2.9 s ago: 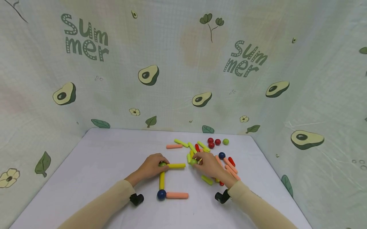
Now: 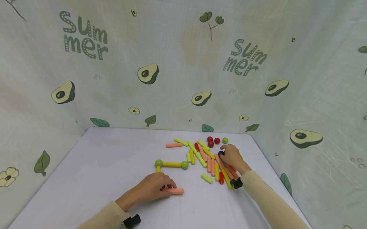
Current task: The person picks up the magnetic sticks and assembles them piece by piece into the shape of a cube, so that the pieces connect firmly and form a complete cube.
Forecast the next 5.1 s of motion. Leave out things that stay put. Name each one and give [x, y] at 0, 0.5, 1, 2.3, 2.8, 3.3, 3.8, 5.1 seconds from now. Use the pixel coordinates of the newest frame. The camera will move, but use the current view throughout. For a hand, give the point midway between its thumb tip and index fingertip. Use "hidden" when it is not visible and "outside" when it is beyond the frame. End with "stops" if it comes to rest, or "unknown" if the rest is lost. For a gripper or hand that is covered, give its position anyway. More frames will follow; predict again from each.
dark blue ball: [221, 153] [222, 153] [222, 152] [189, 189] stops
right hand: [223, 155] [223, 156] [223, 155] [188, 194] [192, 185] [201, 161] [198, 157] [200, 164]

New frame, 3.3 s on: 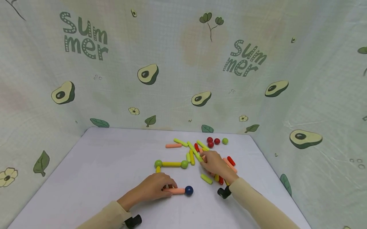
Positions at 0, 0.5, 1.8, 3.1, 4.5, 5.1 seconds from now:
magnetic stick-and-ball frame: [171, 165] [171, 165] [170, 164] [170, 165] [169, 175] [169, 175]
long lime green stick: [200, 158] [198, 156] [200, 161] [190, 176] [184, 177] [184, 177]
right hand: [201, 162] [198, 157] [199, 164] [188, 174] [184, 174] [194, 161]

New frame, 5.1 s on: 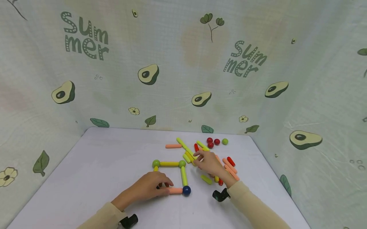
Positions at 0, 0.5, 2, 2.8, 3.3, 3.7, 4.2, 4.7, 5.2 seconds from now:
short red stick: [196, 148] [196, 148] [195, 148] [192, 149] [181, 159] [172, 166] [163, 168] stops
left hand: [172, 193] [161, 166] stops
right hand: [194, 161] [200, 149] [196, 149] [193, 152] [183, 163] [173, 169] [164, 171] stops

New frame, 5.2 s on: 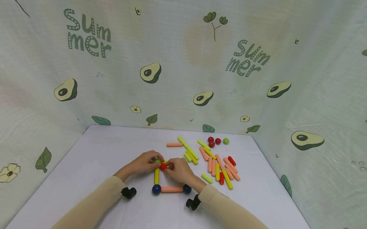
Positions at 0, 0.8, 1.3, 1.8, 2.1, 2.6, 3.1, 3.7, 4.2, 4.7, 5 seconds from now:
long pink stick: [204, 153] [204, 153] [203, 152] [201, 151] [199, 150] [184, 164] [176, 173] [174, 174] [178, 167] [187, 172] [185, 173]
right hand: [165, 171] [175, 168] [203, 151] [202, 153] [200, 152] [185, 167] [177, 176] [175, 176] [177, 171] [186, 175] [183, 176]

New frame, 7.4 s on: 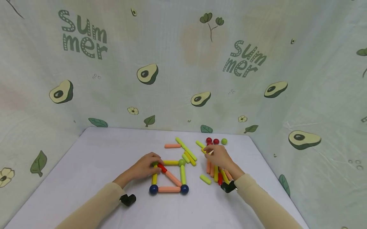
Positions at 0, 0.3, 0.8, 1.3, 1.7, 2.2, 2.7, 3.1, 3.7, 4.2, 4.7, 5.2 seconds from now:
magnetic stick-and-ball frame: [170, 176] [170, 176] [169, 175] [170, 175] [168, 175] [166, 172] [167, 170] [168, 170] stops
green ball: [182, 162] [182, 162] [182, 162] [182, 162] [182, 163] [182, 164] [186, 168] [187, 169] hidden hidden hidden hidden
dark blue ball: [184, 189] [184, 189] [184, 189] [184, 189] [181, 189] [173, 188] [168, 190] [168, 188] [167, 187] stops
long lime green stick: [183, 175] [183, 175] [183, 175] [183, 175] [182, 176] [178, 175] [178, 179] [178, 179] [173, 182] [172, 184] [171, 185] [176, 181]
short red stick: [163, 169] [163, 168] [162, 169] [162, 168] [162, 167] [161, 162] [167, 160] [169, 160] stops
long pink stick: [173, 178] [173, 178] [173, 178] [173, 178] [172, 178] [167, 174] [167, 175] [168, 174] [168, 170] [168, 167] stops
long yellow stick: [205, 152] [206, 153] [205, 152] [206, 152] [206, 151] [203, 150] [191, 155] [181, 159] [169, 172] [168, 175] stops
left hand: [162, 170] [162, 170] [162, 171] [158, 178] [157, 182] [152, 176] [154, 170] [154, 168] [154, 164] [155, 164] [156, 163] [166, 170]
right hand: [205, 154] [209, 152] [209, 155] [209, 155] [209, 154] [205, 152] [191, 155] [181, 162] [170, 174] [168, 178] [166, 178] [166, 180]

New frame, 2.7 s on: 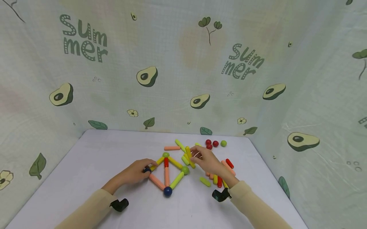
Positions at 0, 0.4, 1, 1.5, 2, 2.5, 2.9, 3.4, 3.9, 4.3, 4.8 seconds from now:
dark blue ball: [167, 191] [167, 190] [166, 189] [166, 189] [164, 190] [164, 189] [164, 189] [164, 189] [164, 189] [164, 189] [161, 188]
long lime green stick: [177, 180] [177, 180] [173, 183] [172, 186] [170, 187] [176, 182] stops
long pink stick: [167, 177] [168, 176] [167, 172] [167, 169] [168, 169] [169, 169] [170, 169] [170, 169] [170, 169] [170, 169] [167, 172]
long yellow stick: [190, 156] [180, 160] [168, 173] [167, 176] [165, 177] [165, 177] [166, 178] [167, 178] [167, 178] [166, 177] [164, 176]
left hand: [153, 171] [154, 170] [154, 166] [154, 166] [155, 165] [165, 171] [167, 174] [169, 175] [169, 177] [167, 177] [165, 176]
right hand: [190, 157] [181, 164] [169, 176] [167, 180] [165, 180] [166, 182] [183, 175] [212, 154] [212, 148] [210, 150] [210, 151]

